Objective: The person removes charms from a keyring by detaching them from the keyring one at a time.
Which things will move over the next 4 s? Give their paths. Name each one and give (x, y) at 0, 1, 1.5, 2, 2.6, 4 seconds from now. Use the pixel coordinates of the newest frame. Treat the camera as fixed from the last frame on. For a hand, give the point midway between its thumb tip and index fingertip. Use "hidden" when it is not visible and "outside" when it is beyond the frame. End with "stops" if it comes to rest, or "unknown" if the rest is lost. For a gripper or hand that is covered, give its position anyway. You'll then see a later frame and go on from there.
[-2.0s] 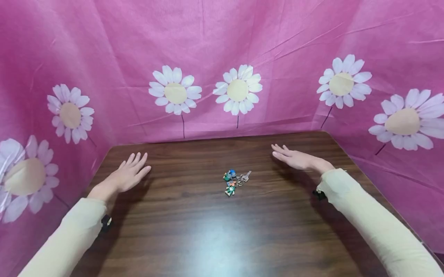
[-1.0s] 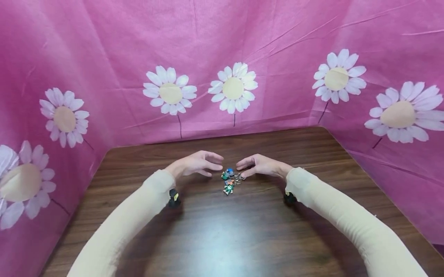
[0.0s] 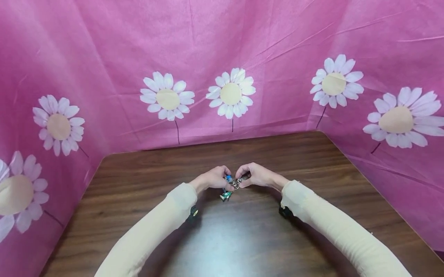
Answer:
keyring with green figure charm and key: (230, 191) (229, 192) (230, 187) (232, 182) (224, 195) (223, 195)
blue figure charm: (228, 178) (223, 178) (216, 178) (203, 174) (203, 187) (205, 182)
left hand: (237, 185) (233, 187) (230, 180) (217, 182) (219, 194) (227, 186)
right hand: (242, 185) (242, 186) (237, 175) (228, 173) (227, 183) (230, 191)

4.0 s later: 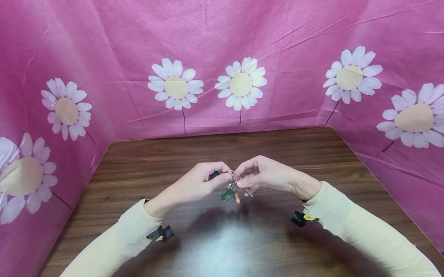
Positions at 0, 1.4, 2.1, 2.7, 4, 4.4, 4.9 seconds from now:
blue figure charm: (214, 175) hidden hidden hidden hidden (237, 200) (233, 199)
right hand: (239, 185) (243, 181) (242, 177) (242, 174) (241, 179) (240, 181) (238, 177)

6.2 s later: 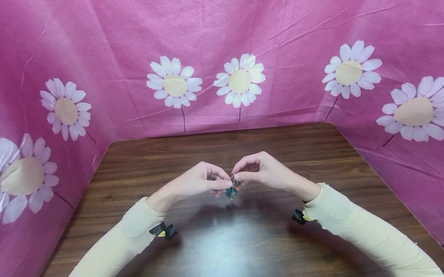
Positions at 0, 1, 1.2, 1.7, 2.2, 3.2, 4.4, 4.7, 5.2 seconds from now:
left hand: (235, 187) (238, 181) (236, 179) stops

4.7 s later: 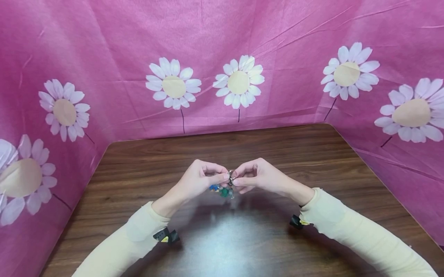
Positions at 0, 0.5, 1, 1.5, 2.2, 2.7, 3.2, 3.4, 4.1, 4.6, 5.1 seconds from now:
right hand: (237, 183) (237, 177) (238, 182) (235, 183) (237, 175) (236, 177) (236, 173) (237, 173) (235, 175) stops

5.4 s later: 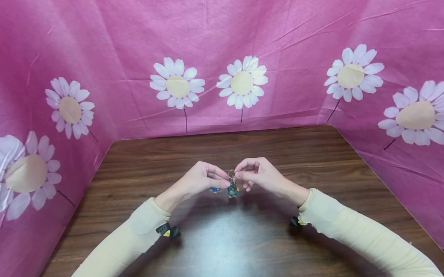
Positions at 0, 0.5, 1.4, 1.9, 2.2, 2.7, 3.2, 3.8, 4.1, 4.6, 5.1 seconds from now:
keyring with green figure charm and key: (233, 185) (236, 191) (229, 181) (233, 182) (233, 185) (234, 187) (236, 192) (234, 185) (237, 198) (247, 195) (251, 192)
blue figure charm: (214, 189) (217, 188) (217, 183) (215, 187) (215, 188) (215, 187) (217, 190) (210, 184) (207, 183) (192, 184) (162, 191)
left hand: (234, 184) (235, 183) (234, 174) (233, 181) (233, 182) (234, 182) (235, 185) (228, 179) (225, 177) (206, 178) (176, 184)
right hand: (240, 176) (242, 182) (237, 178) (238, 174) (238, 173) (238, 177) (240, 183) (239, 182) (241, 182) (249, 182) (253, 180)

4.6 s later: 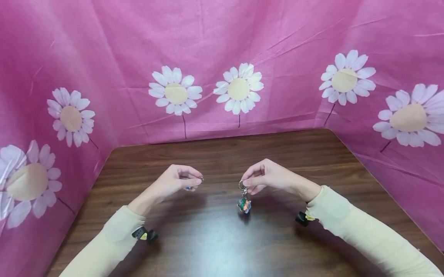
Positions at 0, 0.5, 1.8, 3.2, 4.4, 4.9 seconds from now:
keyring with green figure charm and key: (244, 199) (248, 195) (242, 190) (231, 184) (229, 187) (228, 189)
blue figure charm: (189, 189) (161, 196) (144, 182) stops
left hand: (204, 182) (175, 189) (143, 174) (222, 181) (232, 187) (230, 182)
right hand: (246, 186) (250, 184) (247, 180) (240, 174) (238, 178) (237, 180)

